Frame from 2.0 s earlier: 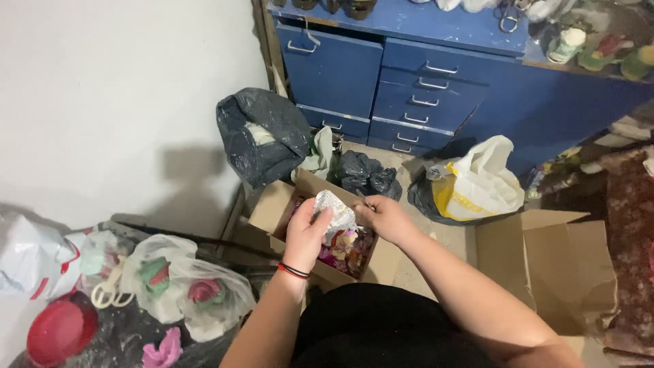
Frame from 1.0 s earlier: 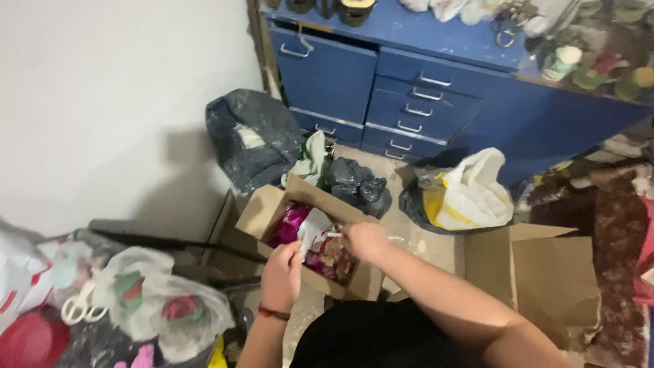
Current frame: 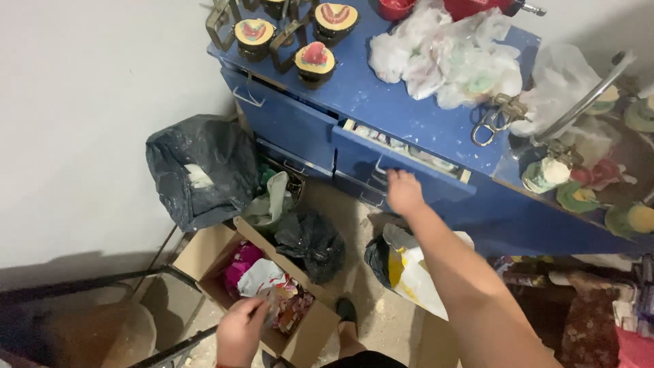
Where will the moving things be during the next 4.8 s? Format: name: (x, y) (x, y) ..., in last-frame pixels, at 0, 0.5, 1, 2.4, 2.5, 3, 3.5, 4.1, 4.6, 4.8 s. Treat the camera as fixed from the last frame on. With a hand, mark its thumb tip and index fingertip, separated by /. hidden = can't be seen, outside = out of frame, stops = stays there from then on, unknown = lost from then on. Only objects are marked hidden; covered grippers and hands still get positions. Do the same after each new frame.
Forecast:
metal dental spatula: (359, 245) (379, 226) hidden outside outside outside outside outside outside outside
blue drawer with metal handle: (399, 169) (384, 214) (373, 225) stops
left hand: (266, 304)/(267, 305) (362, 201)/(365, 191) (260, 334)/(274, 354) outside outside outside outside outside outside outside
right hand: (394, 188)/(389, 169) (379, 243)/(374, 221) (301, 283)/(306, 275) outside outside outside outside outside outside outside

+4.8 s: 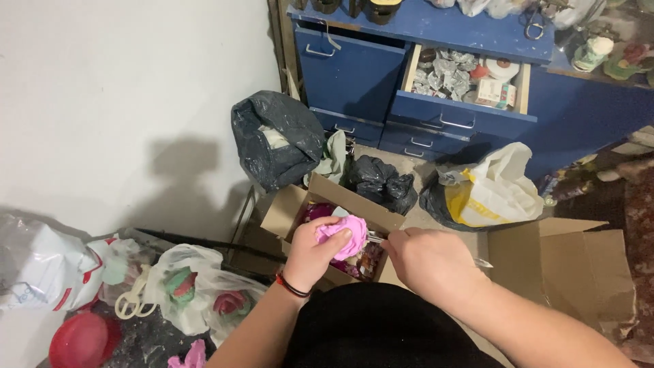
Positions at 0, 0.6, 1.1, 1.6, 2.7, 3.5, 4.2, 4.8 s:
metal dental spatula: (382, 239) (368, 228) (367, 221) (370, 222) (374, 212) (380, 209) (378, 223) hidden
pink dental impression material: (346, 236) (341, 230) (347, 219) (351, 218) (353, 221) (345, 215) (351, 220) (358, 229)
U-shaped metal impression tray: (346, 236) (341, 230) (349, 223) (354, 220) (352, 223) (346, 218) (351, 223) (359, 227)
left hand: (348, 234)/(346, 222) (341, 228)/(344, 220) (351, 214)/(348, 211) (356, 205)/(372, 212) (360, 206)/(363, 223) (345, 197)/(357, 212) (355, 207)/(362, 222) (355, 213)/(364, 224)
right hand: (387, 247)/(407, 252) (367, 236)/(381, 245) (360, 223)/(373, 238) (363, 226)/(378, 228) (383, 217)/(384, 210) (388, 219)/(388, 214) (391, 232)/(392, 229) (361, 225)/(382, 240)

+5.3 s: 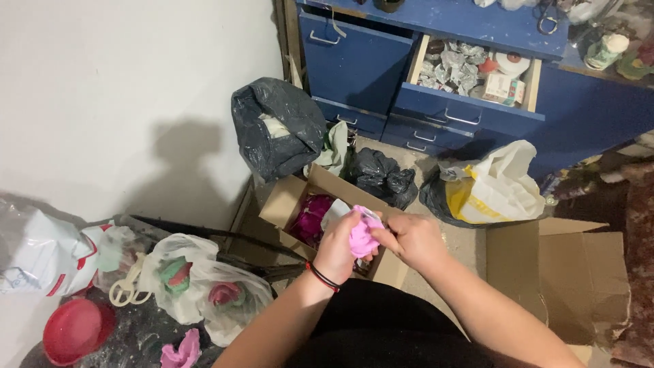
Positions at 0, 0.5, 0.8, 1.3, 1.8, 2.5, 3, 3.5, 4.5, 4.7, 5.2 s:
metal dental spatula: hidden (385, 213) (376, 215) (371, 226) hidden hidden hidden hidden (384, 205) (377, 207) (375, 217)
pink dental impression material: (362, 234) (341, 214) (342, 218) (348, 224) (347, 223) (360, 225) (360, 228) (336, 206) (352, 212) (355, 214) (354, 220)
U-shaped metal impression tray: (368, 220) (344, 203) (348, 207) (352, 214) (352, 213) (360, 210) (360, 212) (337, 197) (350, 196) (352, 196) (360, 210)
left hand: (358, 210)/(377, 217) (334, 196)/(352, 191) (341, 200)/(353, 197) (352, 213)/(362, 209) (335, 205)/(354, 202) (354, 212)/(369, 196) (357, 212)/(367, 202) (329, 192)/(334, 188) (356, 196)/(351, 176) (363, 198)/(356, 180) (369, 212)/(365, 197)
right hand: (370, 228)/(396, 239) (376, 222)/(392, 216) (383, 222)/(389, 223) (376, 235)/(392, 245) (352, 233)/(377, 251) (357, 226)/(386, 241) (358, 229)/(386, 243) (358, 241)/(382, 253) (371, 224)/(406, 216) (360, 230)/(397, 218) (359, 241)/(388, 234)

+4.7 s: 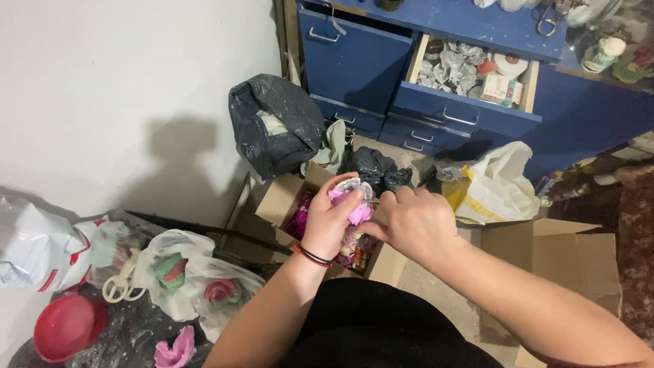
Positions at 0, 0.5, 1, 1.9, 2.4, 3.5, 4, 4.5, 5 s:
metal dental spatula: (377, 202) (375, 213) hidden hidden hidden (380, 216) (382, 222) (386, 233) (378, 218)
pink dental impression material: (355, 210) (353, 215) (345, 206) (385, 191) (354, 192) (374, 230) (374, 234) (373, 237) (357, 190)
U-shaped metal impression tray: (353, 191) (360, 205) (345, 189) (368, 198) (339, 182) (360, 210) (360, 212) (358, 214) (353, 203)
left hand: (364, 193)/(356, 175) (369, 207)/(365, 193) (340, 180)/(341, 172) (369, 199)/(367, 190) (343, 180)/(339, 173) (366, 214)/(364, 207) (368, 221)/(365, 209) (366, 221)/(362, 206) (355, 208)/(349, 190)
right hand: (360, 225)/(397, 213) (358, 237)/(387, 230) (363, 233)/(385, 230) (373, 198)/(380, 201) (369, 212)/(380, 196) (373, 248)/(391, 214) (374, 249)/(398, 227) (367, 248)/(392, 246) (370, 222)/(391, 240)

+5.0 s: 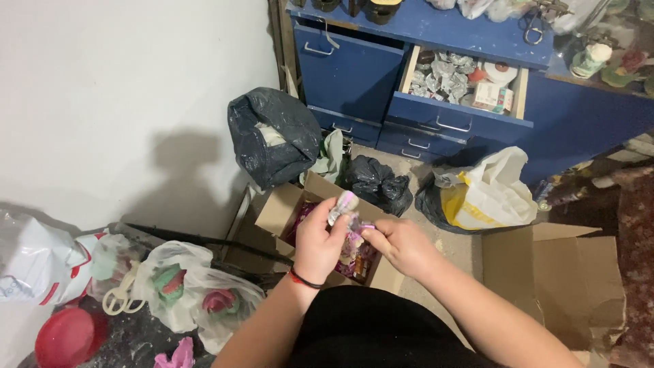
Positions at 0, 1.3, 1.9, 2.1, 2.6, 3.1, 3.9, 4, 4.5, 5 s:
metal dental spatula: (370, 226) (367, 218) (375, 206) (380, 209) (374, 217) (380, 213) (389, 205) (391, 207) hidden hidden
pink dental impression material: (348, 198) (344, 193) (355, 212) (358, 213) (361, 217) hidden hidden hidden hidden hidden
U-shaped metal impression tray: (345, 212) (345, 208) (344, 221) (346, 222) (353, 224) (345, 214) (358, 219) (360, 219) (378, 235) (396, 232)
left hand: (347, 216)/(341, 198) (349, 211)/(343, 201) (346, 213)/(348, 203) (348, 215)/(351, 203) (352, 219)/(359, 207) (337, 209)/(346, 197) (335, 219)/(342, 189) (329, 216)/(336, 191) (377, 230)/(370, 233) (381, 223)/(385, 233)
right hand: (362, 230)/(384, 247) (354, 226)/(381, 231) (371, 222)/(382, 212) (365, 229)/(394, 221) (365, 226)/(390, 230) (367, 222)/(395, 234) (378, 217)/(380, 226) (377, 215)/(379, 225) (379, 212)/(378, 226) (394, 216)/(397, 222)

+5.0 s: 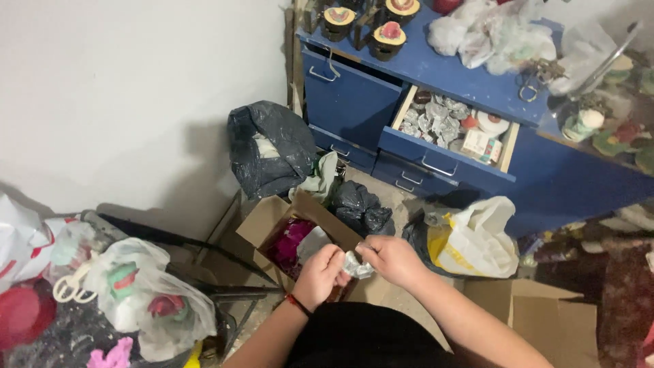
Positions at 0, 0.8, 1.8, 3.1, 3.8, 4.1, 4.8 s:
metal dental spatula: hidden hidden (291, 344) (364, 278) (327, 260) (338, 265) (361, 275)
rounded pink dental impression material: hidden outside outside (323, 272) (296, 248) (287, 253) (297, 267)
rounded metal impression tray: hidden outside outside (321, 274) (294, 249) (285, 255) (278, 262)
left hand: (342, 254)/(345, 265) (330, 309)/(327, 285) outside (322, 263)/(318, 246) (289, 237)/(296, 230) (287, 241)/(292, 238) (281, 255)/(302, 241)
right hand: (357, 249)/(362, 255) (356, 236)/(377, 251) (292, 360)/(292, 342) (375, 290)/(366, 273) (326, 266)/(334, 268) (315, 266)/(324, 279) (298, 279)/(321, 290)

